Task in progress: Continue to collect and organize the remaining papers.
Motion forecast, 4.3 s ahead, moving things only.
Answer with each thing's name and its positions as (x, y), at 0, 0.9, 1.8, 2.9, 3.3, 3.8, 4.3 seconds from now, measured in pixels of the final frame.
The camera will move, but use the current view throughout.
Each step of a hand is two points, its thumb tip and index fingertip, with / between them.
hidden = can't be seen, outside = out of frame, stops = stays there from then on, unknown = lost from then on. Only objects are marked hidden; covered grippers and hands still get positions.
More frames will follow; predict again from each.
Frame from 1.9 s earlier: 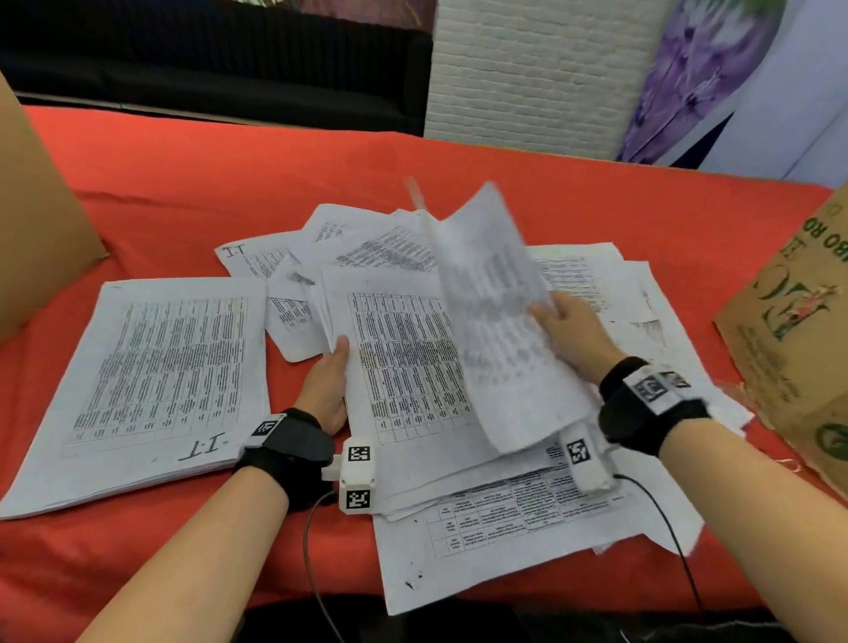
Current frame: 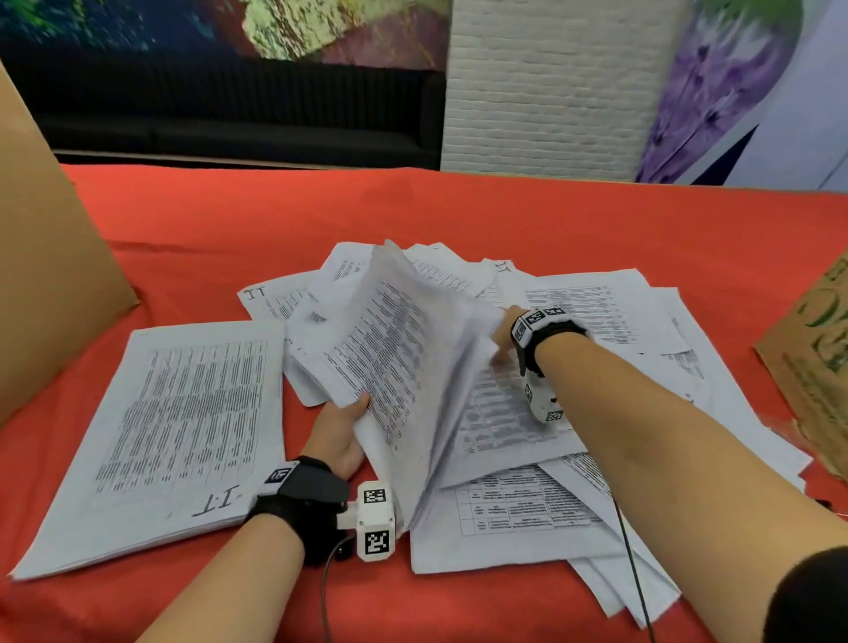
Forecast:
stack of printed papers: (395, 365) (406, 360) (469, 373) (460, 297) (458, 306) (455, 306) (451, 304)
left hand: (369, 396)/(376, 375) (367, 391)/(373, 375) (416, 362)/(415, 361) (380, 235)/(361, 199) (366, 264)/(381, 256) (367, 287)/(383, 286) (362, 279)/(362, 266)
right hand: (488, 345)/(478, 314) (554, 346)/(555, 350) (549, 349)/(542, 356) (498, 262)/(499, 251) (537, 262)/(540, 280) (513, 288)/(524, 293) (495, 281)/(503, 265)

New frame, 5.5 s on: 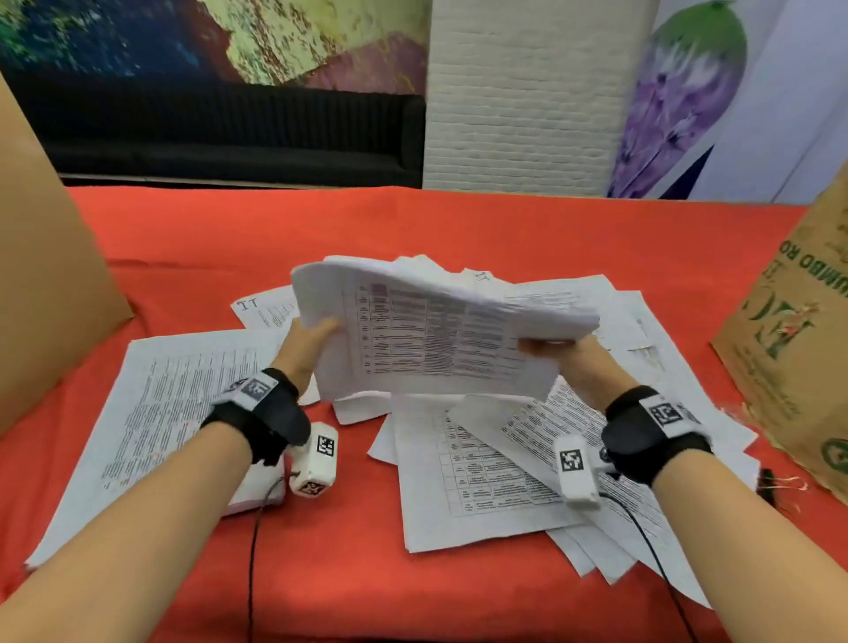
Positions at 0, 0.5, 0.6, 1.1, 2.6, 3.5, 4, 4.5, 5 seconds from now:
stack of printed papers: (437, 331) (365, 270) (358, 279) (194, 356) (190, 414) stops
stack of printed papers: hidden hidden hidden hidden (518, 410) (474, 395) (455, 399) (449, 400) (434, 407)
printed sheet marked IT: hidden hidden hidden hidden hidden hidden (581, 398) (632, 336) (468, 379)
left hand: (348, 323)/(351, 309) (306, 321)/(306, 315) (311, 334)/(313, 324) (151, 386)/(163, 366) (405, 355)/(413, 352) (411, 260)/(391, 263) (413, 390)/(408, 379) (384, 375)/(395, 378) (384, 350)/(405, 361)
right hand: (515, 352)/(512, 325) (419, 313)/(422, 321) (385, 324)/(402, 315) (267, 349)/(294, 340) (530, 365)/(525, 354) (502, 318)/(511, 324) (595, 388)/(646, 370) (673, 327)/(655, 359) (522, 364)/(516, 354)

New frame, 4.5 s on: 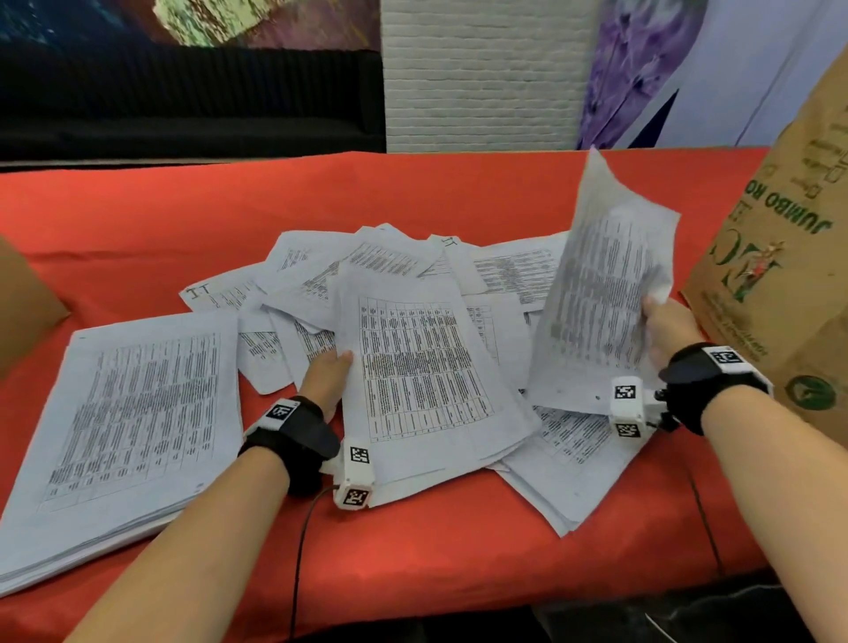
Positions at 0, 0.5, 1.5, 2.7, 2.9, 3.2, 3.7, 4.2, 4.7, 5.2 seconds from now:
stack of printed papers: (421, 374) (405, 383) (387, 337) (368, 308) (356, 306) (390, 348) (401, 355) (401, 354) (415, 351) (420, 350)
printed sheet marked IT: (603, 292) (440, 350) hidden hidden hidden hidden hidden hidden hidden hidden
loose printed sheets: hidden hidden (556, 406) (571, 388) (613, 356) (603, 264) (486, 242) hidden hidden hidden
curled printed sheet: hidden hidden hidden hidden hidden (528, 443) (528, 443) (528, 443) (528, 443) (607, 424)
left hand: (350, 354)/(363, 356) (346, 328)/(371, 337) (353, 363)/(343, 336) (323, 347)/(337, 342) (325, 357)/(342, 348) (342, 366)/(342, 350) (343, 367)/(343, 351) (347, 353)/(342, 339) (350, 363)/(351, 359) (355, 360)/(355, 362)
right hand: (644, 279)/(627, 312) (493, 330)/(487, 320) (582, 287)/(583, 278) (554, 330)/(540, 333) (611, 288)/(612, 286) (599, 233)/(591, 233) (507, 259)/(506, 262) (463, 314)/(472, 295) (566, 312)/(563, 321) (599, 364)/(632, 361)

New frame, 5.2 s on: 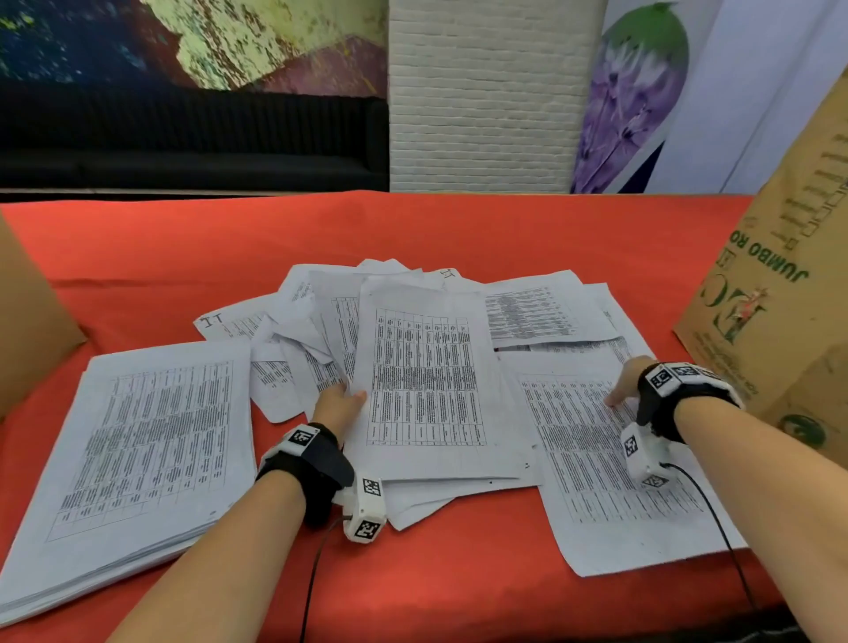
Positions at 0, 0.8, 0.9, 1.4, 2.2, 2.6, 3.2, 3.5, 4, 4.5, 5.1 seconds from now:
stack of printed papers: (427, 382) (421, 412) (446, 414) (453, 341) (439, 207) (432, 234) (429, 214) (402, 297) (373, 273) (348, 285) (366, 286)
curled printed sheet: (610, 457) (506, 393) (481, 401) hidden hidden hidden hidden hidden hidden hidden hidden
left hand: (364, 391)/(364, 393) (379, 360)/(366, 381) (378, 344)/(368, 371) (389, 321)/(391, 311) (340, 172)/(348, 170) (355, 228)/(361, 220) (325, 210)/(334, 244) (308, 275)/(321, 264) (290, 301)/(305, 314) (289, 336)/(289, 341) (246, 282)/(238, 272)
right hand: (599, 400)/(631, 397) (546, 350)/(552, 342) (523, 362)/(542, 349) (499, 305)/(494, 308) (493, 211)/(491, 202) (470, 223)/(468, 220) (458, 223)/(461, 219) (442, 266)/(442, 261) (410, 291)/(412, 275) (397, 301)/(396, 298) (476, 307)/(471, 289)

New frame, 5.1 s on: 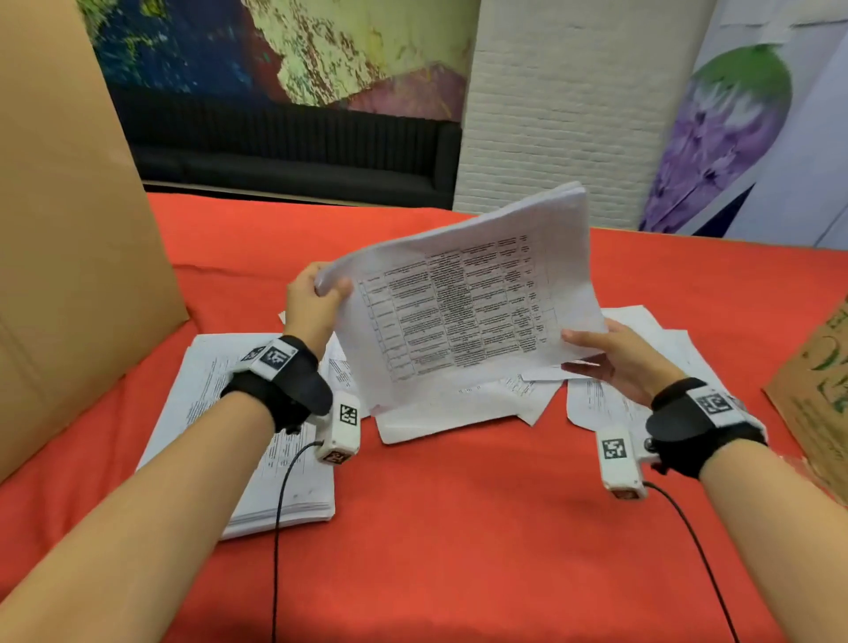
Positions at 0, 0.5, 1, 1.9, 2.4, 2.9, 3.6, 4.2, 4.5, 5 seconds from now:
stack of printed papers: (457, 302) (493, 309) (487, 357) (503, 368) (542, 293) (490, 350) (351, 332) (244, 418) stops
stack of printed papers: hidden hidden hidden hidden hidden hidden (435, 324) (435, 324) (435, 324) (468, 312)
left hand: (350, 285)/(345, 276) (384, 265)/(404, 222) (373, 309)/(405, 275) (485, 316)/(475, 305) (461, 266)/(462, 278) (425, 349)/(423, 357) (268, 345)/(274, 329) (310, 339)/(317, 325) (396, 337)/(381, 329) (419, 334)/(409, 321)
right hand: (562, 336)/(557, 318) (590, 301)/(587, 285) (587, 328)/(576, 299) (613, 322)/(599, 319) (558, 338)/(554, 334) (527, 343)/(523, 327) (402, 329)/(399, 322) (444, 351)/(453, 351) (463, 345)/(476, 343) (490, 345)/(487, 343)

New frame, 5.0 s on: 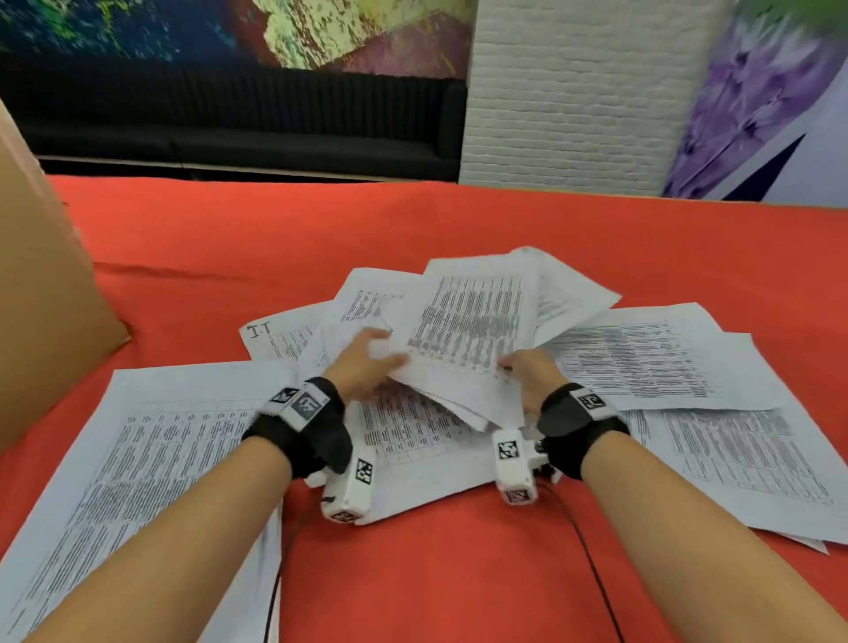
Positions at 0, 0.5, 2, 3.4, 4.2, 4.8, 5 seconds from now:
stack of printed papers: (470, 325) (547, 388) (538, 435) (518, 432) (533, 414) (507, 364) (522, 262)
printed sheet: (649, 361) (649, 361) (625, 274) hidden hidden hidden hidden
pair of printed sheets: (735, 451) (735, 451) (735, 451) (814, 274) hidden hidden hidden
left hand: (405, 359)/(394, 339) (456, 411)/(460, 393) (440, 430)/(458, 425) (448, 408)/(454, 396) (461, 370)/(457, 361) (458, 247)/(444, 260) (439, 132)/(422, 124)
right hand: (499, 364)/(496, 360) (620, 388)/(605, 399) (661, 347)/(651, 328) (793, 375)/(786, 371) (640, 402)/(626, 384) (606, 257)/(586, 256) (645, 165)/(621, 179)

